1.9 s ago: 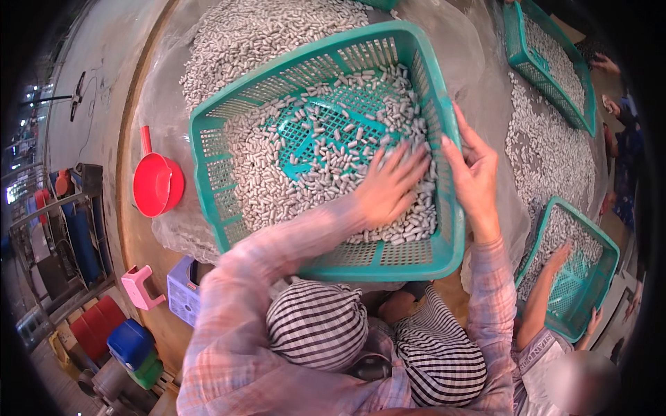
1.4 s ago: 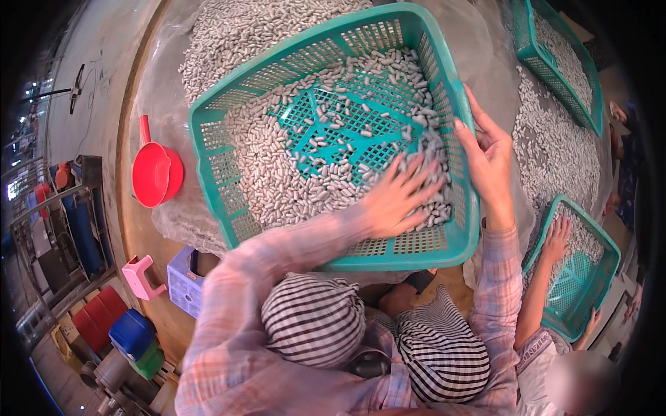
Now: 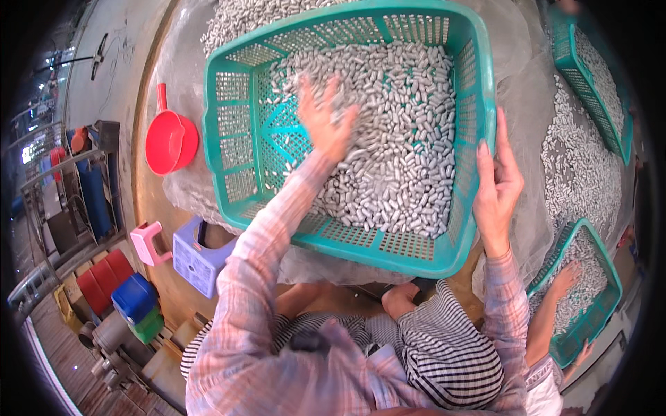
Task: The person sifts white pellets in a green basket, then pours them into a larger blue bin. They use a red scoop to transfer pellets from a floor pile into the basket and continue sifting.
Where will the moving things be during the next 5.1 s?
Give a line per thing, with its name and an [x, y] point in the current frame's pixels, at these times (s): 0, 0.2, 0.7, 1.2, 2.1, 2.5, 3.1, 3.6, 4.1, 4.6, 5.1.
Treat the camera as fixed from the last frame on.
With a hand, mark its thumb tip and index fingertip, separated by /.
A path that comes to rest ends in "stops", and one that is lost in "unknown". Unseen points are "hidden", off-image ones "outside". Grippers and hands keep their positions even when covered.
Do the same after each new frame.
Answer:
green plastic basket: [356, 135] [353, 140] [360, 133] [359, 146] [374, 120] [383, 133] [387, 126] [385, 123] [388, 128] [356, 134] [313, 132]
batch of white pellets: [369, 138] [373, 138] [366, 136] [370, 144] [379, 126] [378, 139] [381, 136] [378, 135] [378, 139] [347, 132] [302, 138]
left hand: [360, 117]/[334, 84] [443, 191]/[456, 153] [457, 158]/[461, 115] [438, 118]/[424, 78] [337, 107]/[324, 77] [415, 221]/[440, 200] [366, 197]/[384, 169] [401, 211]/[426, 187] [421, 219]/[447, 190] [414, 213]/[431, 177] [224, 189]/[219, 148]
right hand: [482, 145]/[497, 111] [484, 142]/[497, 107] [499, 132]/[511, 98] [505, 143]/[523, 103] [511, 113]/[522, 78] [509, 146]/[523, 111] [516, 146]/[533, 107] [509, 136]/[523, 105] [507, 141]/[522, 111] [502, 143]/[507, 127] [409, 139]/[400, 101]

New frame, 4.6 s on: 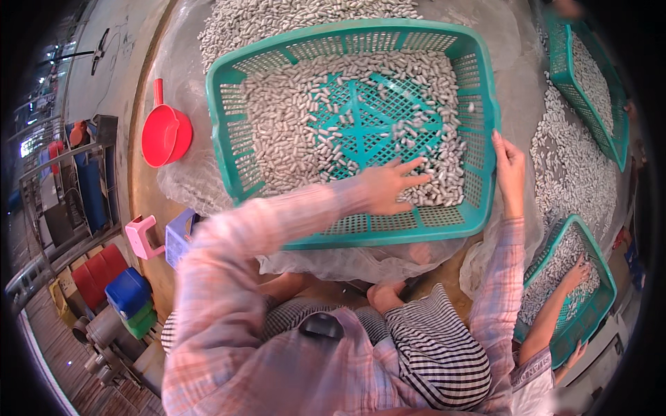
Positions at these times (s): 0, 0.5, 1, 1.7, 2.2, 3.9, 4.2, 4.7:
green plastic basket: [352, 130] [341, 130] [292, 125] [296, 116] [314, 120] [310, 119] [325, 127] [328, 115]
batch of white pellets: [343, 128] [298, 133] [269, 125] [271, 111] [280, 99] [299, 115] [314, 130] [329, 123]
left hand: [408, 205]/[424, 170] [223, 183]/[218, 144] [175, 169]/[177, 124] [177, 155]/[180, 115] [187, 150]/[187, 113] [206, 157]/[198, 133] [301, 98]/[277, 70] [309, 151]/[320, 120]
right hand: [491, 137]/[496, 122] [403, 133]/[394, 97] [236, 141]/[231, 114] [307, 174]/[292, 150] [276, 179]/[261, 156] [423, 142]/[439, 109] [447, 140]/[461, 113] [453, 121]/[472, 88]

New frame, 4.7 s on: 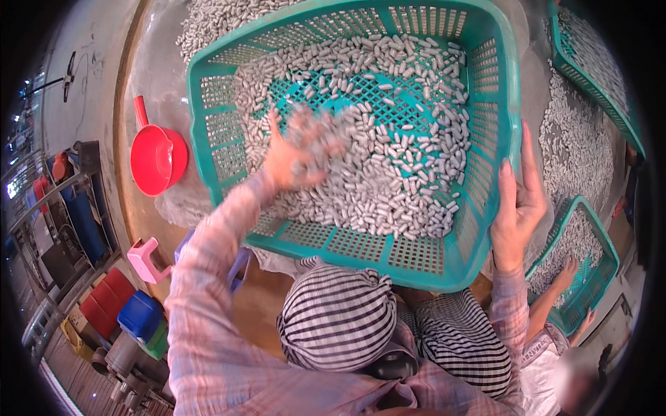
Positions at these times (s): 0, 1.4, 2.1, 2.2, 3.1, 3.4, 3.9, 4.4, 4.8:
green plastic basket: [356, 135] [327, 127] [292, 153] [292, 153] [188, 172] [182, 168] [181, 158] [187, 158] [230, 152]
batch of white pellets: [354, 140] [328, 131] [289, 157] [289, 157] [268, 150] [250, 154] [267, 146] [269, 147] [289, 140]
left hand: [332, 170]/[343, 137] [437, 156]/[448, 117] [298, 231]/[317, 200] [253, 217]/[261, 185] [153, 230]/[135, 177] [153, 226]/[138, 174] [151, 220]/[138, 168] [151, 224]/[139, 172] [163, 211]/[146, 166]
right hand: [503, 161]/[520, 124] [486, 133]/[503, 96] [509, 176]/[521, 122] [532, 192]/[545, 141] [197, 184]/[186, 158] [264, 159]/[255, 125] [306, 157]/[296, 120] [286, 212]/[261, 186] [219, 236]/[202, 210]

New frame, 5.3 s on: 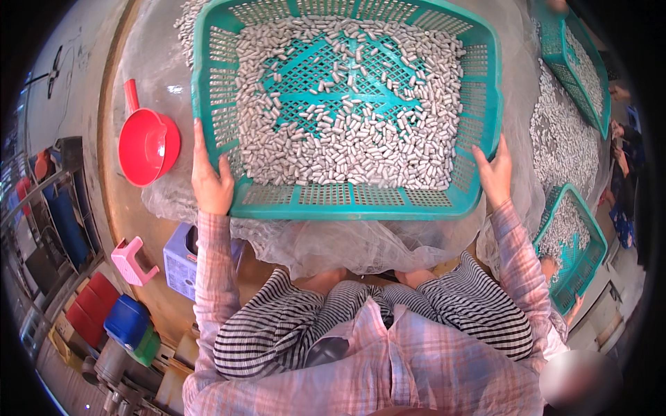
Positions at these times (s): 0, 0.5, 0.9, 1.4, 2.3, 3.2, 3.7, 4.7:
green plastic basket: [347, 106] [373, 96] [401, 81] [411, 82] [444, 84] [434, 81] [430, 89] [375, 94]
batch of white pellets: [347, 109] [346, 94] [381, 82] [392, 80] [398, 90] [403, 94] [397, 102] [352, 100]
left hand: [221, 156]/[195, 121] [342, 157]/[314, 105] [410, 75]/[418, 52] [459, 69]/[452, 53] [399, 91]/[402, 62] [454, 134]/[464, 117] [458, 154]/[471, 137] [288, 156]/[262, 120]
right hand: [475, 147]/[484, 128] [490, 119]/[500, 100] [496, 104]/[507, 85] [499, 109]/[512, 86] [518, 104]/[522, 88] [521, 104]/[526, 88] [516, 101]/[520, 87] [446, 112]/[440, 89]

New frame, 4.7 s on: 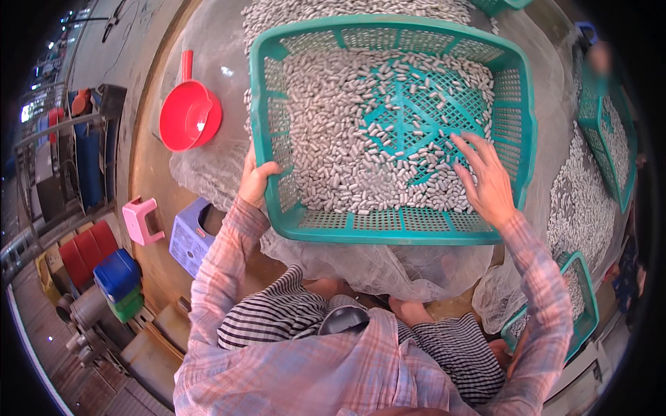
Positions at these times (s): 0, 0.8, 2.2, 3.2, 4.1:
green plastic basket: [389, 130] [367, 130] [382, 126] [458, 142] [469, 139]
batch of white pellets: [375, 135] [362, 125] [388, 123] [439, 136] [449, 136]
left hand: [281, 174]/[272, 134] [257, 156]/[242, 106] [268, 148]/[250, 112] [503, 160]/[511, 120] [431, 170]/[450, 150]
right hand: [464, 165]/[462, 136] [407, 179]/[393, 159] [504, 165]/[523, 138] [561, 182]/[567, 158] [563, 174]/[573, 149]

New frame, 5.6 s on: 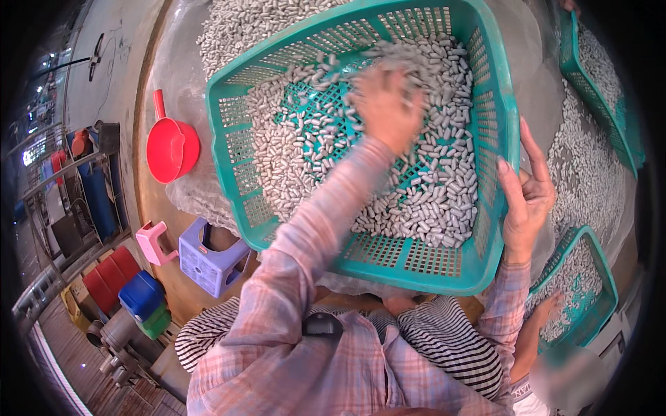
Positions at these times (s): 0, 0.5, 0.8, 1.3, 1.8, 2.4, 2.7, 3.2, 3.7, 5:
green plastic basket: [364, 140] [361, 142] [371, 134] [381, 130] [337, 135] [267, 145] [268, 141] [254, 143] [242, 148] [267, 151]
batch of white pellets: [364, 144] [361, 150] [368, 149] [377, 139] [332, 141] [317, 140] [293, 150] [276, 147] [258, 149] [287, 160]
left hand: [422, 97]/[403, 61] [456, 112]/[445, 80] [369, 169]/[386, 144] [383, 156]/[397, 126] [251, 181]/[240, 145] [202, 220]/[192, 168] [204, 208]/[197, 166] [197, 207]/[189, 165] [185, 211]/[174, 160] [195, 197]/[176, 168]
right hand: [500, 163]/[518, 123] [492, 167]/[506, 133] [501, 166]/[518, 131] [502, 151]/[515, 118] [514, 146]/[514, 116] [308, 87]/[331, 63] [281, 215]/[262, 200] [239, 196]/[220, 169] [211, 168]/[199, 135] [326, 194]/[289, 175]

